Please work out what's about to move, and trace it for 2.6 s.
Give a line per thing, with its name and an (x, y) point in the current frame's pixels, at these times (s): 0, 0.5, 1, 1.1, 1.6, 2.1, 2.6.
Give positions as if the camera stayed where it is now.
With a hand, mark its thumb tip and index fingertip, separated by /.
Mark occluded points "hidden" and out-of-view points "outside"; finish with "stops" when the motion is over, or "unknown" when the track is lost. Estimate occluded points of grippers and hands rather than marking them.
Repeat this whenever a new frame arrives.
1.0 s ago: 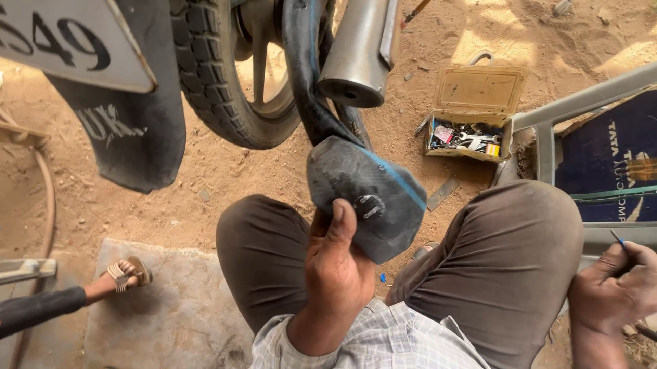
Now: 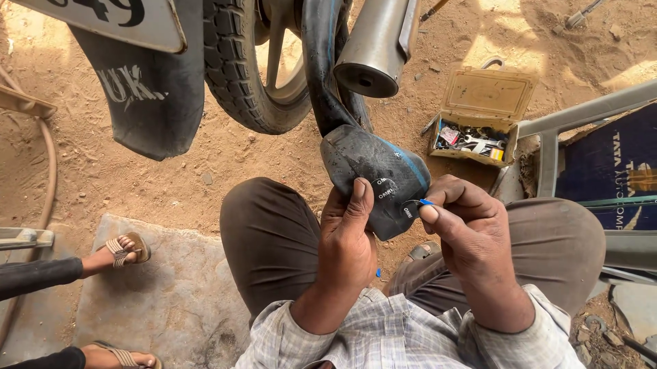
small tire patch with blue backing: (415, 207) (412, 207) (410, 206) (409, 206) (399, 217) (403, 208) (404, 205)
left hand: (357, 185)/(371, 171) (363, 187)/(380, 174) (363, 191)/(380, 177) (362, 191)/(379, 177) (357, 193)/(370, 178) (355, 189)/(373, 176) (372, 205)/(381, 182)
right hand: (428, 212)/(430, 209) (426, 213)/(429, 208) (422, 213)/(427, 207) (422, 213)/(427, 207) (401, 228)/(410, 221) (411, 218)/(420, 214) (416, 215)/(422, 212)

